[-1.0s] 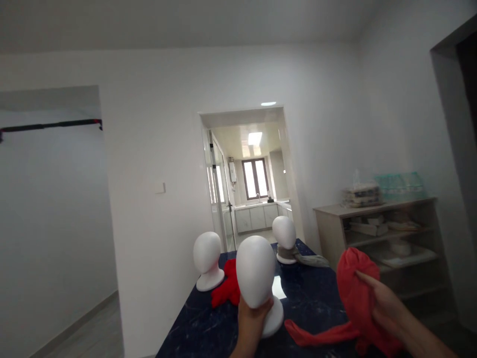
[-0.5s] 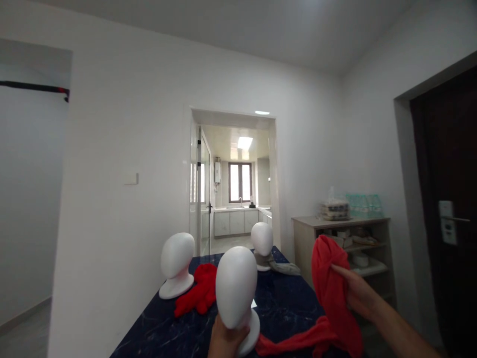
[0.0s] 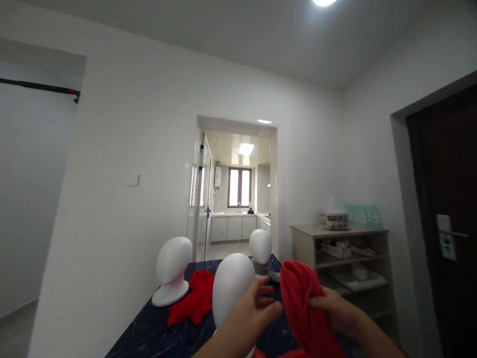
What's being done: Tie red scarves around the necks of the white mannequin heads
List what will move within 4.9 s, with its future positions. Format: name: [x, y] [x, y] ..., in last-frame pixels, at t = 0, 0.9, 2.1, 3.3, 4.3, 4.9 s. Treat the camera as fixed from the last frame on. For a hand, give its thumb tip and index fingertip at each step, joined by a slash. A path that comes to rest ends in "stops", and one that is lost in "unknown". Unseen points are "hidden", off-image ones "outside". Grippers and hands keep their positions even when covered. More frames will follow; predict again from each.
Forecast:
coral red scarf: [306, 313] [319, 297] [322, 254] [291, 276] [301, 285] [303, 251]
left hand: [279, 312]/[272, 287] [291, 299]/[286, 289] [262, 224]/[266, 225] [288, 231]/[288, 234] unknown
right hand: [308, 304]/[295, 290] [321, 277]/[315, 304] [321, 255]/[323, 256] [313, 266]/[296, 272] [301, 251]/[298, 240] [306, 261]/[308, 266]

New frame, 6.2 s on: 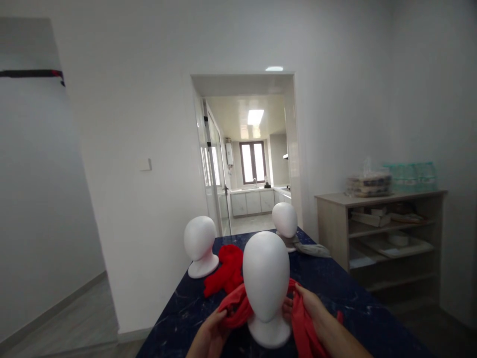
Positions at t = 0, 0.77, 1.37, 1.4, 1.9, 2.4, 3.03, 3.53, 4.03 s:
coral red scarf: [300, 318] [288, 304] [266, 329] [266, 329] [267, 326] [267, 319] [275, 318] [278, 314] [278, 315]
left hand: [227, 310]/[230, 295] [265, 337]/[266, 320] [272, 327]/[269, 330] [272, 327]/[268, 330] [271, 326]/[269, 314] [268, 325]/[268, 316] [279, 334]/[276, 311] [275, 330]/[277, 317] [277, 329]/[273, 308]
right hand: [292, 284]/[293, 295] [282, 297]/[284, 298] [278, 322]/[275, 315] [277, 324]/[273, 317] [266, 348]/[263, 312] [272, 336]/[275, 300] [281, 326]/[277, 303] [283, 321]/[276, 310] [283, 318]/[278, 311]

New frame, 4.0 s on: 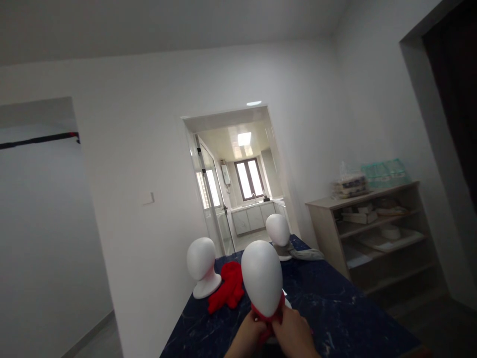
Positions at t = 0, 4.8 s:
coral red scarf: [274, 317] [315, 272]
left hand: [274, 330]/[271, 312] [231, 290]/[227, 284]
right hand: [278, 319]/[275, 315] [291, 305]/[286, 302]

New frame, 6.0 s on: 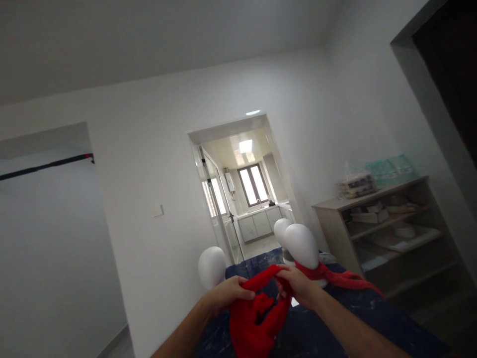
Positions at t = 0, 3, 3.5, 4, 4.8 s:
white mannequin head: [212, 271] [260, 292] [264, 295] stops
bright red scarf: [255, 320] [439, 276] hidden hidden outside
left hand: [257, 296]/[257, 297] [274, 314]/[262, 304] [275, 331]/[260, 316] unknown
right hand: [272, 273]/[272, 276] [397, 232]/[393, 238] unknown

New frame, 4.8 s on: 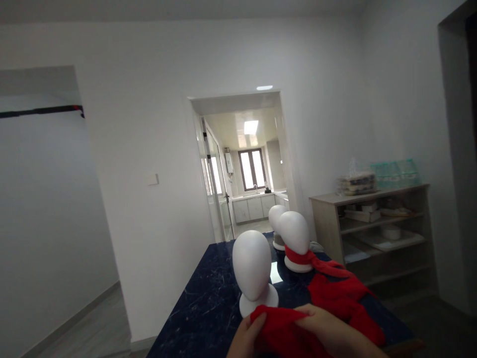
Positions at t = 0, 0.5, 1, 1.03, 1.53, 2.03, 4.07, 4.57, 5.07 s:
bright red scarf: [291, 333] [286, 334] [302, 339] [301, 340] [292, 336] [316, 312] [287, 288] [316, 299] [316, 297]
right hand: [289, 324]/[284, 327] [288, 311]/[281, 307] [280, 312]/[276, 307] [283, 311]/[279, 305] outside/[288, 341] [323, 317]/[315, 313] [271, 263]/[273, 267] [276, 272]/[274, 277] [267, 287]/[270, 286]

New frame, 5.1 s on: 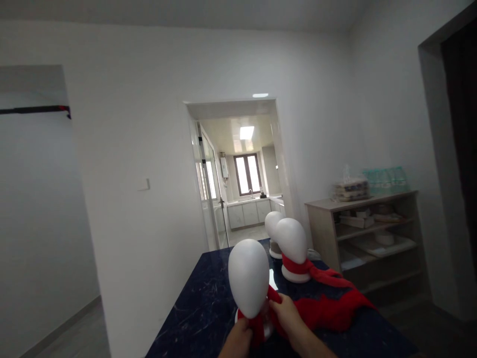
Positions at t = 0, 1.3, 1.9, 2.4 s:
bright red scarf: [317, 311] [314, 328] [318, 328] [318, 328]
left hand: [257, 339]/[267, 320] [271, 334]/[266, 332] [267, 325]/[266, 311] [261, 326]/[254, 321]
right hand: [264, 302]/[268, 300] [267, 314]/[266, 319] [257, 321]/[256, 326] [269, 316]/[262, 317]

